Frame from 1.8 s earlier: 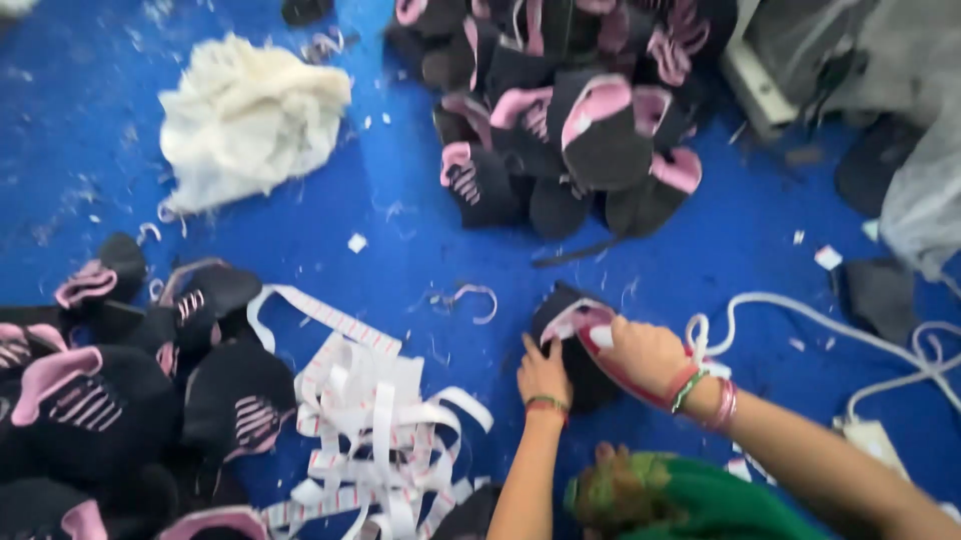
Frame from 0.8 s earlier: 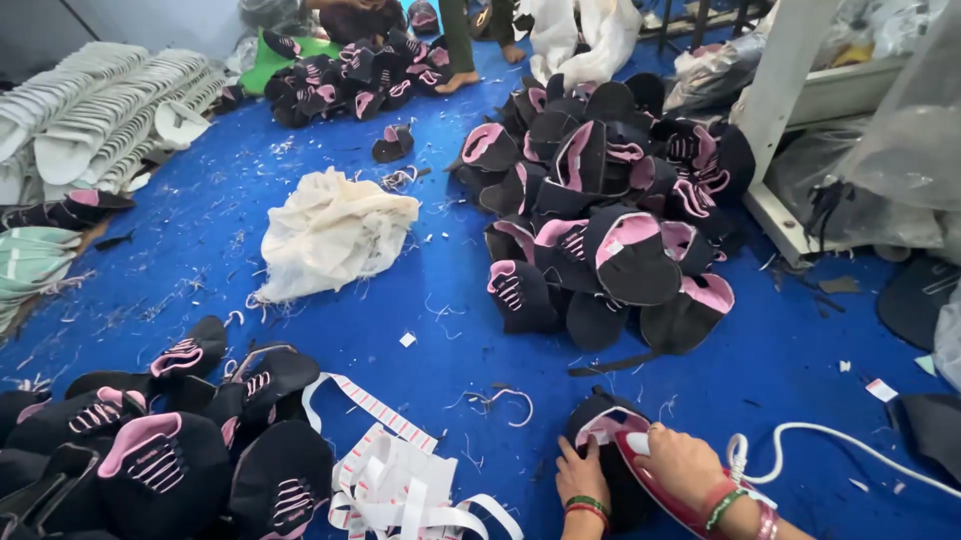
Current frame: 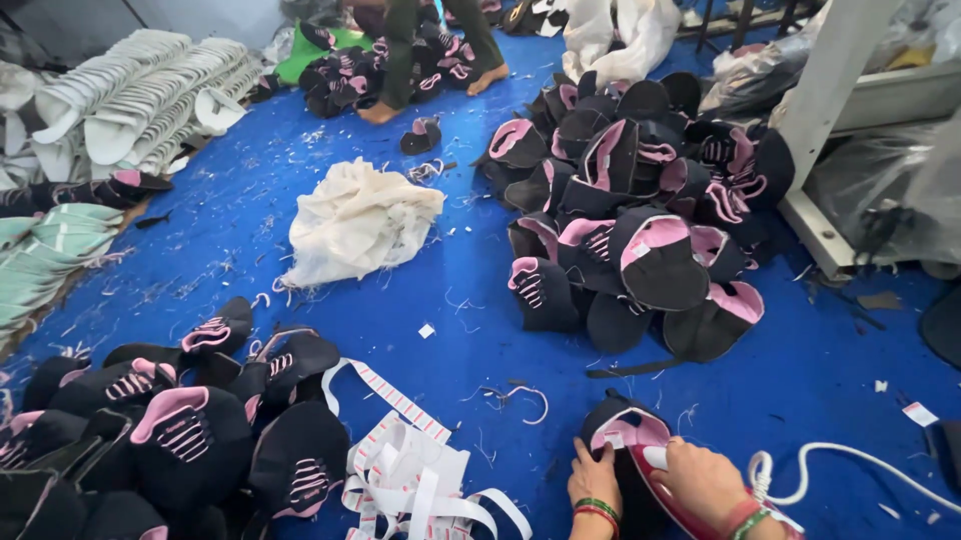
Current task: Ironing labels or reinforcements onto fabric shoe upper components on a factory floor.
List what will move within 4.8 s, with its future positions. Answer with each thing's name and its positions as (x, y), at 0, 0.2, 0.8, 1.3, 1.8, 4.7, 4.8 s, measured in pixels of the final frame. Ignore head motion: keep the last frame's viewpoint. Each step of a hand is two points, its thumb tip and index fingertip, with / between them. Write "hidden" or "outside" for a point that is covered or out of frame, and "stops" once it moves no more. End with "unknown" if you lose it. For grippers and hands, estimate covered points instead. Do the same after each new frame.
red and white electric iron: (679, 483) (665, 474) (769, 467) (778, 434) (800, 469) (777, 430) (777, 430)
black shoe upper with pink lining: (623, 457) (630, 454) (632, 471) (630, 455) (634, 278) (483, 165) (483, 165)
black shoe upper with pink lining: (297, 459) (297, 459) (297, 459) (297, 459) (297, 459) (649, 449) (645, 455)
left hand: (600, 473)/(604, 439) (603, 487)/(610, 442) (642, 501)/(624, 455) (603, 469)/(588, 452) (575, 321)/(569, 303) outside/(532, 538) outside
right hand: (656, 473)/(677, 452) (642, 470)/(661, 445) (774, 477)/(792, 460) (773, 449)/(790, 427) (799, 494)/(812, 504) (661, 479)/(646, 433) (657, 494)/(643, 431)

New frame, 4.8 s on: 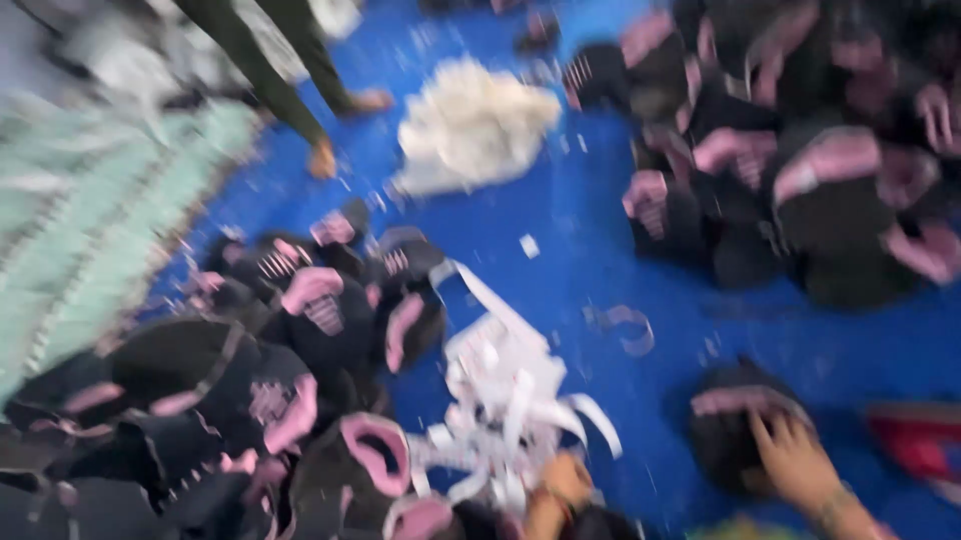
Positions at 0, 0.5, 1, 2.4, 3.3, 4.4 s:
left hand: (583, 488)/(587, 486) (597, 512)/(587, 487) (598, 508)/(595, 496) (748, 390)/(754, 385) (747, 429)/(747, 397) (745, 460)/(735, 398)
right hand: (754, 473)/(750, 405) (758, 492)/(763, 415) (751, 485)/(756, 409) (757, 476)/(779, 404) (758, 473)/(764, 402) (757, 463)/(767, 400)

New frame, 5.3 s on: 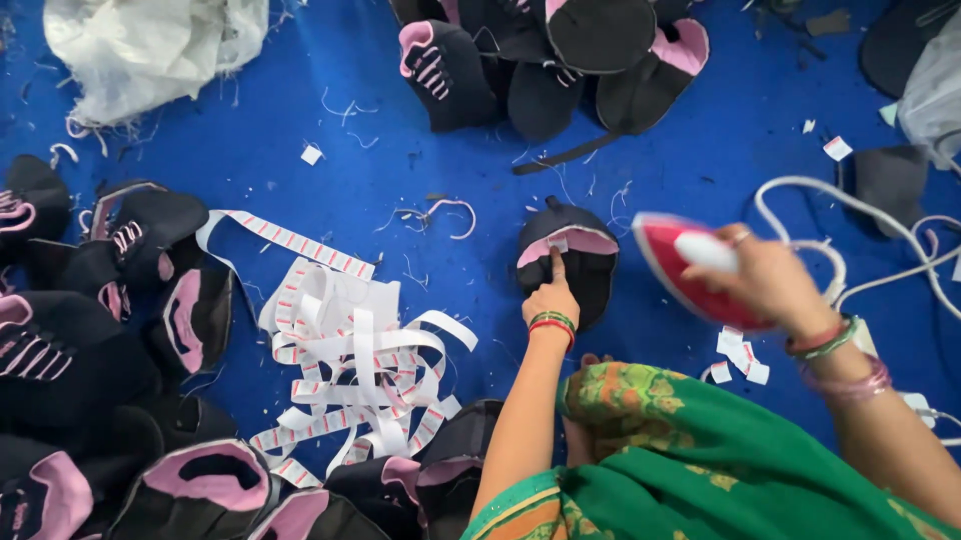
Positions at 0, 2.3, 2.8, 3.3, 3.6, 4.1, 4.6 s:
red and white electric iron: (703, 270) hidden hidden (572, 246) (615, 261) (634, 255) (678, 242)
black shoe upper with pink lining: (568, 266) hidden hidden (556, 233) (575, 257) (579, 249) (581, 244)
small white label: (557, 245) hidden hidden hidden hidden hidden (573, 223)

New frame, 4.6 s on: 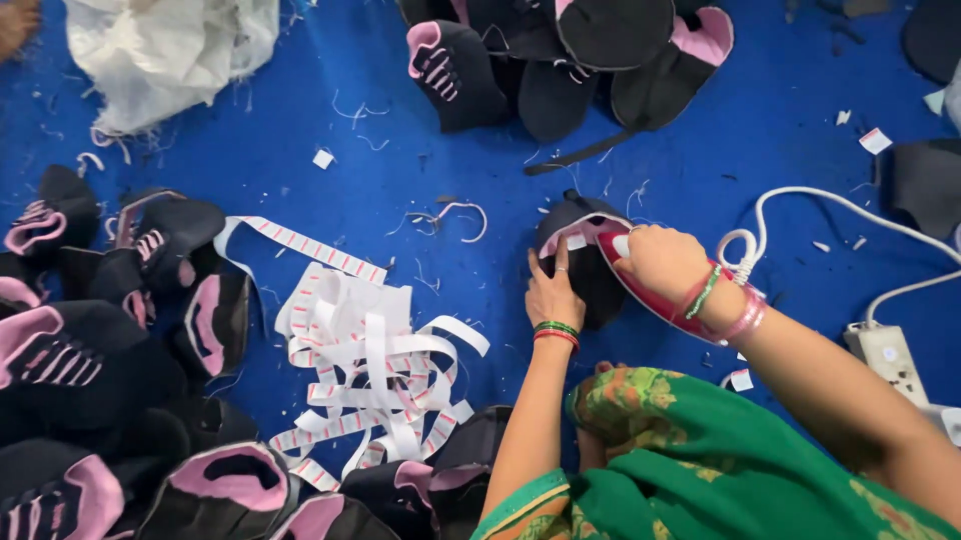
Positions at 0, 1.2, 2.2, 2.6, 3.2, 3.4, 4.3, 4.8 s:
red and white electric iron: (661, 279) (639, 282) (717, 194) (727, 209) stops
black shoe upper with pink lining: (215, 322) (215, 322) (215, 322) (215, 322) (187, 292) (387, 218) (566, 299) (568, 301)
left hand: (568, 295)/(561, 236) (571, 293)/(567, 249) (508, 217)/(493, 168) (321, 399)/(297, 373) (213, 305)/(206, 288) (408, 282)/(407, 267) (516, 369)/(530, 364) (505, 390)/(512, 388)
right hand: (617, 268)/(642, 252) (594, 266)/(609, 256) (721, 214)/(749, 185) unknown

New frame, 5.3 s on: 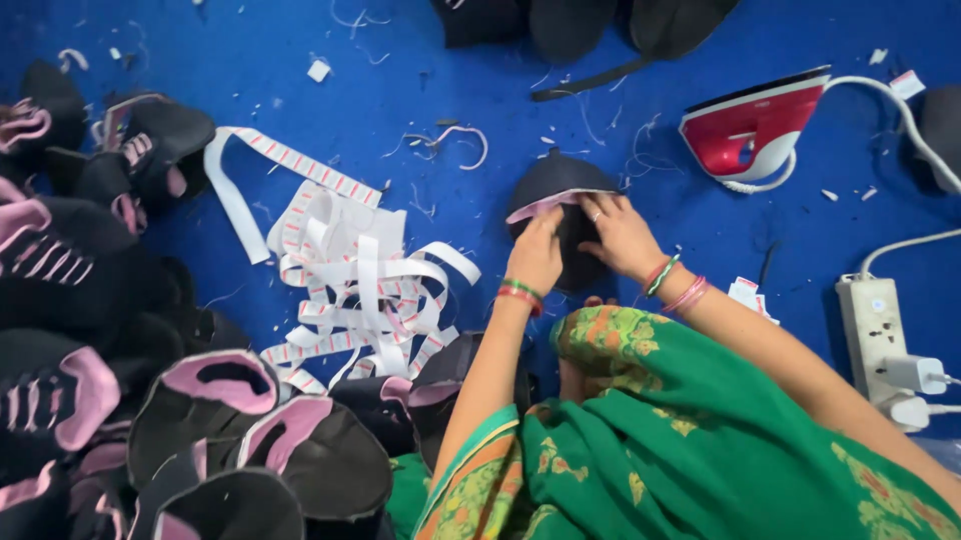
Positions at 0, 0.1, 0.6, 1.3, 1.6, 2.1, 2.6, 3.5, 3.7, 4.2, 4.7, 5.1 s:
red and white electric iron: (751, 132) (751, 132) (751, 132) (751, 132) (751, 132) (751, 132) (751, 132) (751, 132) (751, 132) (751, 132) (758, 97) (660, 225)
black shoe upper with pink lining: (562, 219) (569, 217) (589, 217) (565, 205) (568, 203) (581, 206) (583, 186) (583, 179) (582, 182) (579, 187) (576, 191) (570, 193)
small white label: hidden hidden hidden hidden hidden (558, 231) (564, 210) (574, 170) (571, 173) (572, 171) (572, 176) (566, 180)
left hand: (549, 239)/(556, 214) (562, 224)/(566, 196) (552, 263)/(561, 256) (478, 319)/(465, 309) (466, 312)/(467, 314) (549, 223)/(556, 213) (559, 179)/(573, 171) (568, 204)/(569, 173) (569, 208)/(568, 177) (573, 221)/(562, 171) (569, 224)/(563, 172) (558, 223)/(559, 174)
right hand: (584, 250)/(581, 193) (591, 250)/(590, 198) (617, 242)/(613, 233) (579, 243)/(564, 209) (579, 242)/(566, 206) (587, 248)/(587, 186) (591, 237)/(586, 184) (594, 233)/(584, 175) (594, 234)/(582, 171) (631, 207)/(637, 173) (750, 126)/(772, 121) (626, 216)/(644, 190)

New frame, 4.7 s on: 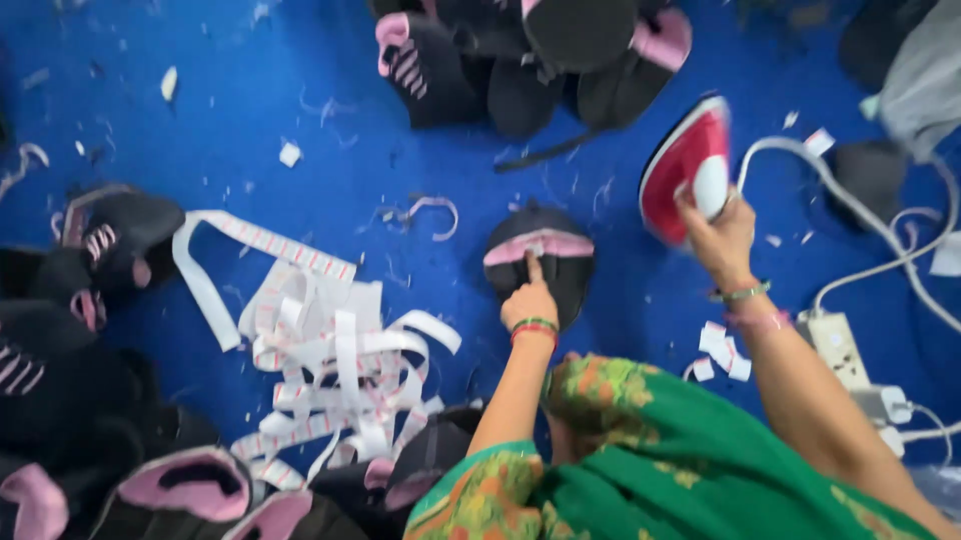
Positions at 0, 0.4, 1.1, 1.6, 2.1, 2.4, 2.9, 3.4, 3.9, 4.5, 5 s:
red and white electric iron: (688, 172) (619, 294) (595, 265) (600, 277) (582, 260) (581, 264) (567, 267) (560, 263) (582, 279) (615, 309) (671, 158)
black shoe upper with pink lining: (539, 266) (534, 267) (532, 264) (530, 261) (531, 260) (527, 259) (526, 265) (527, 266) (521, 267) (511, 290) hidden
small white label: (535, 249) (530, 253) (525, 245) (523, 245) hidden hidden hidden hidden hidden (506, 270) hidden
left hand: (537, 294)/(525, 246) (527, 294)/(522, 248) (532, 284)/(520, 248) (531, 283)/(515, 248) (507, 287)/(495, 266) (518, 287)/(486, 253) (513, 290)/(485, 255) (511, 294)/(481, 257) (506, 293)/(479, 255) (484, 291)/(478, 266) (486, 185)/(456, 182)
right hand: (686, 197)/(704, 190) (587, 288)/(601, 260) (560, 272)/(573, 239) (568, 267)/(583, 240) (547, 265)/(559, 241) (543, 259)/(558, 230) (535, 272)/(546, 248) (522, 262)/(535, 238) (542, 272)/(568, 246) (582, 293)/(600, 267) (681, 181)/(705, 165)

